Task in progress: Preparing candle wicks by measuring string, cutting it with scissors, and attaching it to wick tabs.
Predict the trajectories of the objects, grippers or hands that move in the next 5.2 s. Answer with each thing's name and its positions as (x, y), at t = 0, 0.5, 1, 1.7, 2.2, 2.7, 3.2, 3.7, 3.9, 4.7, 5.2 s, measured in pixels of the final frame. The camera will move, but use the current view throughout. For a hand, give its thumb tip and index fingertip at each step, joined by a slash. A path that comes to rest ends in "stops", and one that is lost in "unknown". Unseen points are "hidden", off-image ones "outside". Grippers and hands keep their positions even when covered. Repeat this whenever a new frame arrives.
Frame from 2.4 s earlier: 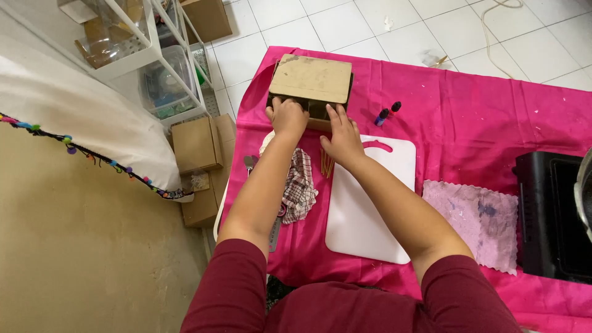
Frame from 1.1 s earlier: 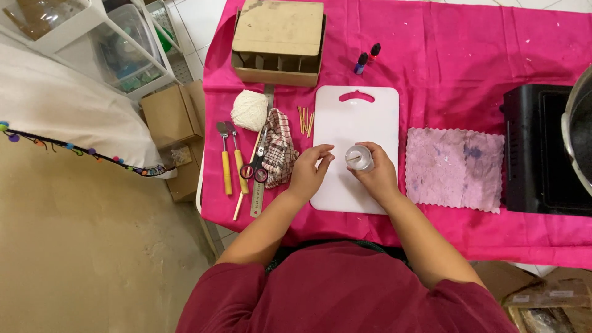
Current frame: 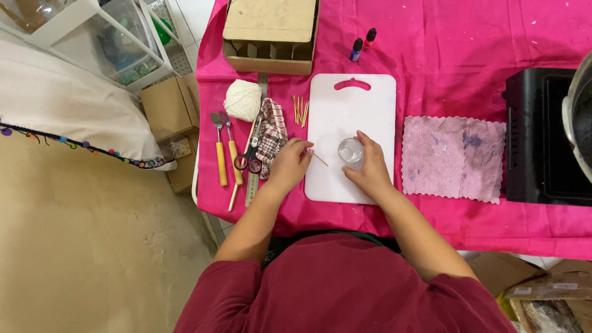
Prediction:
ball of white string: (243, 100) (243, 100) (243, 100) (245, 95) (252, 91) (308, 121) (339, 134) (351, 147) (341, 149) (347, 159) (343, 173)
left hand: (311, 152)/(312, 146) (350, 174)/(360, 143) (349, 164)/(351, 124) (263, 104)/(244, 88) (264, 104)/(233, 82) (287, 121)/(298, 105) (347, 163)/(315, 114) (333, 183)/(330, 116) (346, 178)/(327, 127) (350, 190)/(339, 139) (350, 197)/(349, 158)
right hand: (345, 170)/(359, 134) (352, 164)/(355, 128) (357, 175)/(354, 128) (364, 141)/(399, 108) (365, 151)/(384, 123) (353, 159)/(372, 132) (343, 165)/(368, 122) (348, 172)/(379, 141) (347, 171)/(372, 150) (337, 191)/(379, 140) (350, 181)/(346, 181)

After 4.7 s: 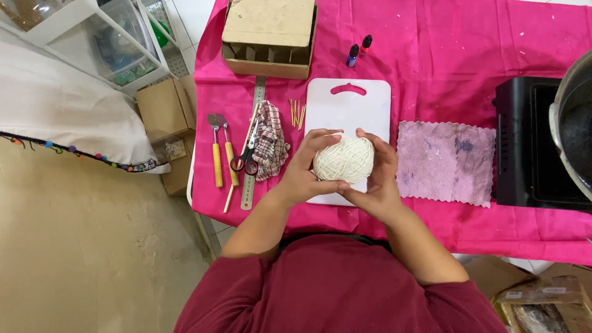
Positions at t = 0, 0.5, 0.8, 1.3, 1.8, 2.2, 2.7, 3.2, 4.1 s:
ball of white string: (344, 159) (340, 173) (346, 194) (360, 189) (352, 180) stops
small wooden stick: (308, 161) (308, 161) (308, 161) (308, 161) (314, 163) (318, 164) (324, 166) (347, 148) (346, 151)
left hand: (348, 189)/(338, 139) (347, 196)/(347, 158) (341, 217)/(351, 174) (361, 212)/(354, 175) (315, 166)/(320, 157) (312, 162)/(319, 155) (321, 158)/(328, 155) (339, 153)/(341, 150) (339, 164)/(337, 140)
right hand: (334, 190)/(377, 140) (347, 180)/(344, 181) (387, 178)/(388, 175) (424, 178)/(426, 177) (357, 188)/(357, 190) (359, 188)/(358, 189) (381, 177)/(381, 176) (387, 173)/(388, 171) (355, 162)/(359, 149)

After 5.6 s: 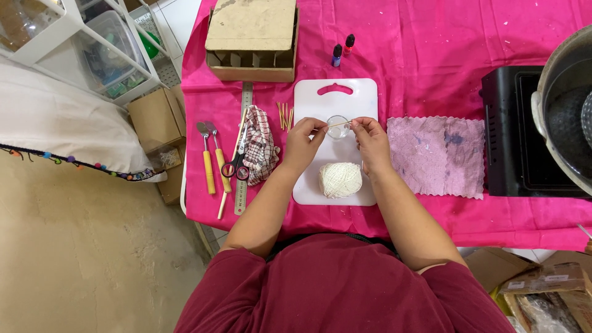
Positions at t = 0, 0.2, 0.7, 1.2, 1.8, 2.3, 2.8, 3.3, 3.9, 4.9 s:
small wooden stick: (339, 124) (338, 125) (339, 127) (342, 146) (346, 151) (348, 151) (345, 155) (342, 145) (335, 165) (335, 161)
left hand: (326, 129)/(325, 127) (325, 129)/(325, 127) (325, 131)/(324, 128) (335, 154)/(338, 147) (342, 159)/(341, 148) (343, 161)/(344, 151) (344, 160)/(346, 154) (336, 153)/(337, 148) (330, 168)/(332, 166) (329, 161)/(333, 159)
right hand: (353, 122)/(355, 122) (353, 123)/(355, 123) (353, 125)/(355, 124) (350, 141)/(350, 138) (347, 159)/(355, 136) (348, 160)/(351, 139) (350, 151)/(348, 147) (345, 159)/(345, 154) (344, 160)/(345, 158) (342, 161)/(342, 159)

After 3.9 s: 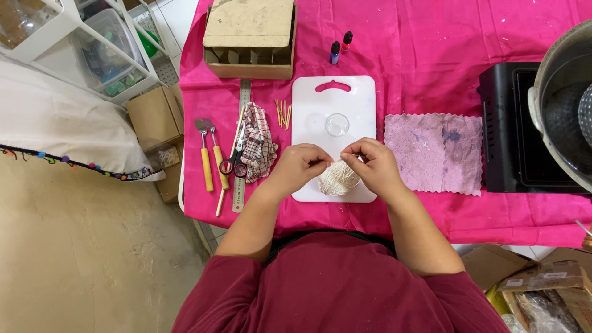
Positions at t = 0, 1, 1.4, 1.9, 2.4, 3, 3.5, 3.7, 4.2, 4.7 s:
small wooden stick: (333, 161) (333, 157) (339, 163) (338, 152) (342, 149) (340, 148) (339, 146) (335, 147) (333, 153) (337, 153)
left hand: (328, 164)/(331, 162) (327, 157)/(331, 155) (331, 168)/(332, 164) (329, 154)/(331, 152) (334, 153)/(337, 153) (335, 153)/(338, 157) (336, 156)/(337, 151) (332, 154)/(329, 148) (334, 156)/(336, 151) (339, 157)/(335, 151)
right hand: (343, 156)/(343, 154) (341, 157)/(340, 155) (337, 166)/(336, 165) (332, 171)/(333, 167) (332, 162)/(339, 153) (342, 155)/(339, 147) (341, 167)/(340, 151) (338, 171)/(336, 155) (356, 154)/(359, 147) (338, 158)/(339, 154)

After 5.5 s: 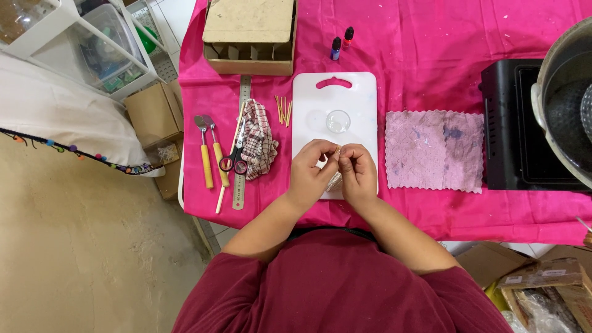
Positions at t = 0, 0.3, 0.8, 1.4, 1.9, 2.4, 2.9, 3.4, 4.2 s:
left hand: (337, 153)/(338, 150) (340, 156)/(344, 153) (337, 160)/(342, 161) (333, 150)/(333, 150) (338, 154)/(333, 150) (336, 154)/(336, 151) (335, 153)/(336, 147) (335, 155)/(339, 150) (329, 157)/(326, 145)

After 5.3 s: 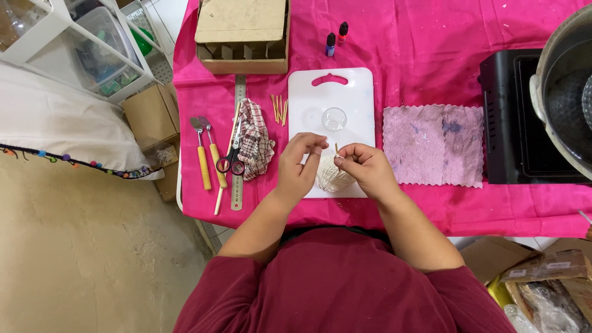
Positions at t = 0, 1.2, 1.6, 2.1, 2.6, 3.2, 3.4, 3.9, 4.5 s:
small wooden stick: (337, 152) (348, 153) (342, 145) (342, 149) (342, 150) (346, 148) (346, 149) (342, 152) (335, 166)
left hand: (316, 147)/(325, 140) (336, 156)/(336, 154) (331, 151)/(333, 152) (332, 154)/(336, 159) (339, 163)/(339, 163) (343, 165)/(343, 162) (344, 166)/(344, 163) (345, 161)/(337, 164) (335, 160)/(328, 169)
right hand: (335, 160)/(337, 157) (349, 153)/(346, 145) (344, 155)/(345, 152) (344, 158)/(342, 156) (343, 163)/(343, 156) (341, 152)/(342, 148) (344, 151)/(344, 149) (341, 155)/(340, 152) (341, 156)/(339, 154)

